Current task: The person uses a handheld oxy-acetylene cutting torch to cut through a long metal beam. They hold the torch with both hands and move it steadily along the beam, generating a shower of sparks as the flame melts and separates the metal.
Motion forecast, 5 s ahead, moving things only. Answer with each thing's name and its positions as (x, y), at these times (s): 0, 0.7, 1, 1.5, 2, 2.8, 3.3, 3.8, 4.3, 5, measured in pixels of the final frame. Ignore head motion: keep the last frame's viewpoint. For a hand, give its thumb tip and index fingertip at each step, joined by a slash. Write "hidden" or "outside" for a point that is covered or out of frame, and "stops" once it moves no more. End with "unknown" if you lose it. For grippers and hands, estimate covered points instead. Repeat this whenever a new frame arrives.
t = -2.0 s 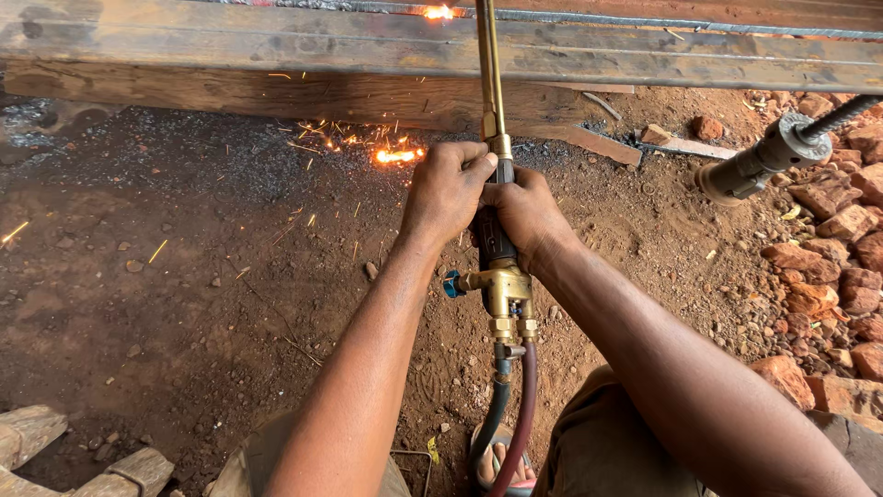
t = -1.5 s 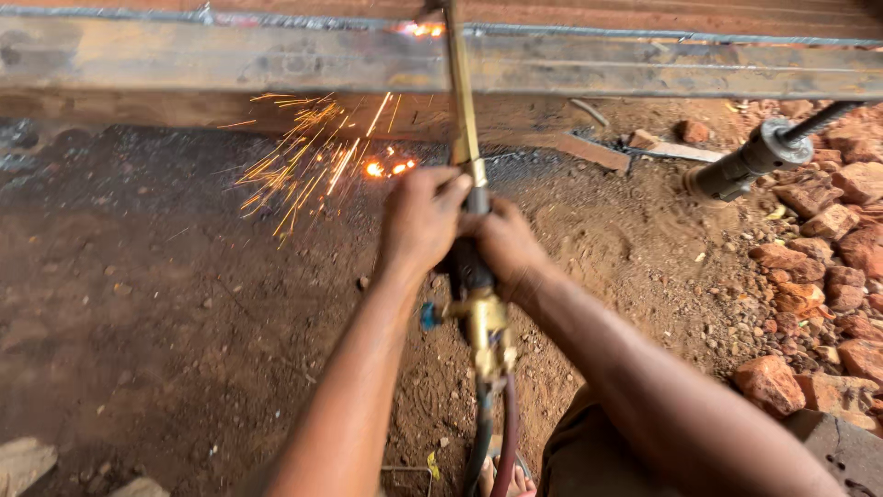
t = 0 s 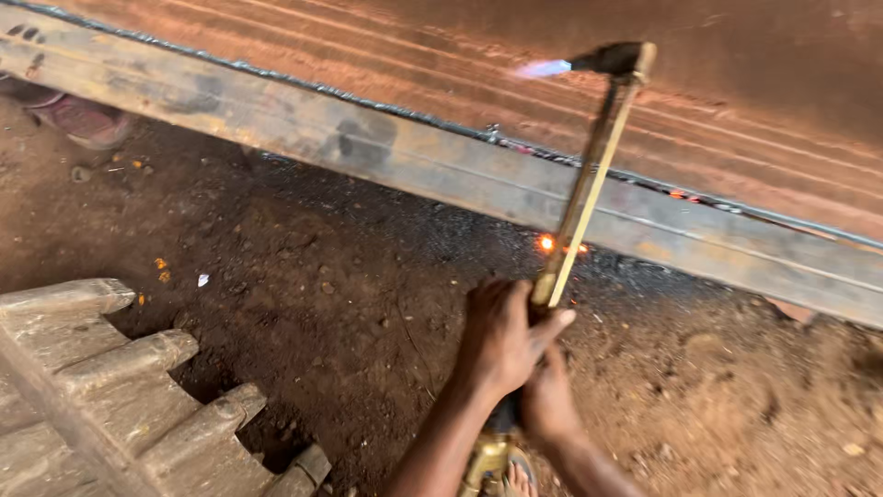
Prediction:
brass oxy-acetylene cutting torch: (538, 312) (552, 297) (546, 288) (554, 296) (626, 282) (648, 279) (604, 270) (549, 269) (557, 272) (557, 274)
left hand: (571, 313)/(537, 312) (543, 271)/(557, 265) (538, 273)/(552, 260) (549, 284)/(547, 261) (564, 390)/(571, 373) (594, 385)/(593, 385) (542, 275)/(540, 260) (545, 251)/(562, 251) (553, 267)/(562, 251) (551, 270)/(559, 248)
right hand: (517, 345)/(510, 326) (563, 269)/(533, 303) (558, 259)/(532, 287) (546, 262)/(532, 280) (635, 249)/(585, 255) (656, 251)/(597, 256) (603, 235)/(571, 252) (577, 238)/(530, 264) (573, 239)/(534, 265) (570, 244)/(541, 266)

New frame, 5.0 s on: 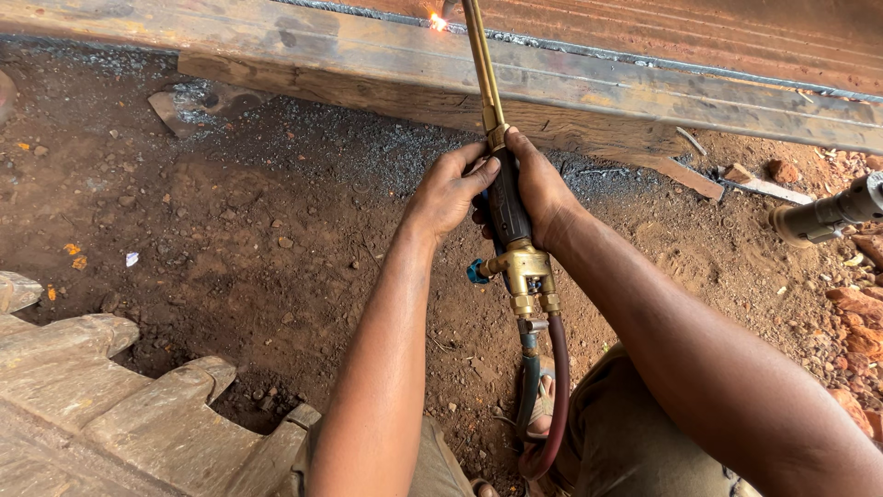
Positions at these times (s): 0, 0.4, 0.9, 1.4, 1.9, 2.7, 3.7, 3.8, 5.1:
left hand: (497, 163)/(498, 146) (498, 164)/(503, 152) (498, 166)/(502, 151) (497, 168)/(499, 152) (499, 169)/(502, 152) (492, 167)/(498, 150) (486, 164)/(489, 150) (486, 165)/(490, 153) (484, 168)/(487, 160)

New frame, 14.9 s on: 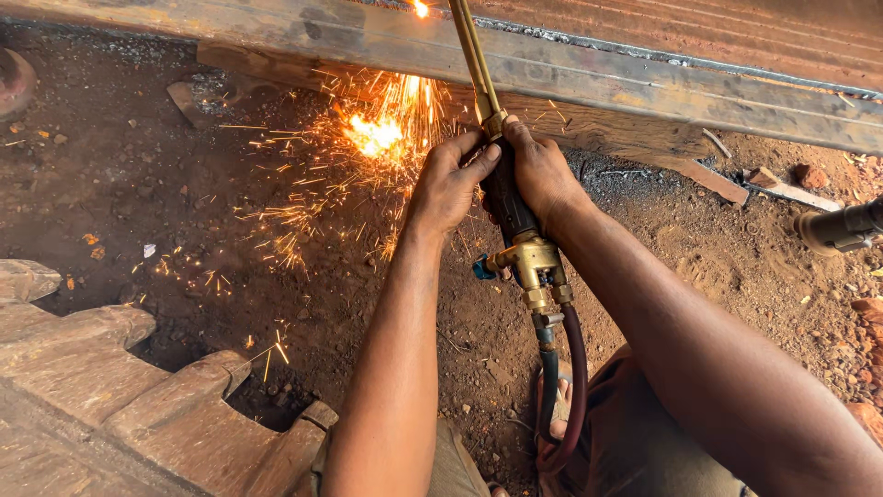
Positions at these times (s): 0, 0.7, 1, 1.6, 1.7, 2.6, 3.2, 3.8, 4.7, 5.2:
left hand: (499, 149)/(504, 137) (498, 149)/(501, 138) (499, 147)/(505, 138) (498, 150)/(503, 140) (498, 149)/(502, 136) (495, 151)/(501, 141) (494, 151)/(496, 140) (490, 156)/(493, 152) (491, 155)/(495, 146) (484, 158)/(491, 153)
right hand: (511, 116)/(492, 159) (510, 116)/(491, 163) (509, 115)/(491, 160) (511, 115)/(490, 158) (510, 116)/(489, 158) (508, 116)/(487, 158) (506, 122)/(486, 165) (504, 121)/(482, 165) (504, 121)/(480, 164) (499, 124)/(475, 170)

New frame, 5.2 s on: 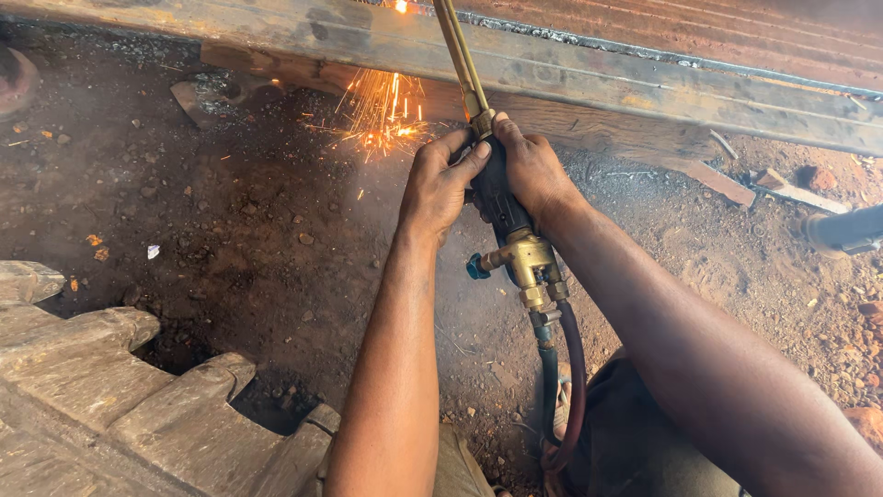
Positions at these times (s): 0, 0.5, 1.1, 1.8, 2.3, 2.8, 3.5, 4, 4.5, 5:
brass oxy-acetylene cutting torch: (493, 157) (491, 159) (489, 158) (487, 159) (485, 161) (479, 160) (469, 159) (455, 152) (508, 191) (874, 183)
left hand: (488, 147)/(495, 142) (490, 145)/(495, 129) (483, 149)/(485, 129) (484, 147)/(488, 130) (483, 148)/(487, 132) (475, 150)/(479, 133) (464, 146)/(469, 133) (451, 145)/(455, 129) (365, 207)/(358, 200) (516, 482)/(489, 470)
right hand: (503, 111)/(479, 159) (501, 115)/(477, 157) (499, 113)/(475, 158) (498, 115)/(473, 157) (499, 114)/(472, 159) (490, 117)/(467, 160) (481, 113)/(458, 158) (470, 108)/(440, 153) (501, 229)/(475, 168) (845, 206)/(817, 150)

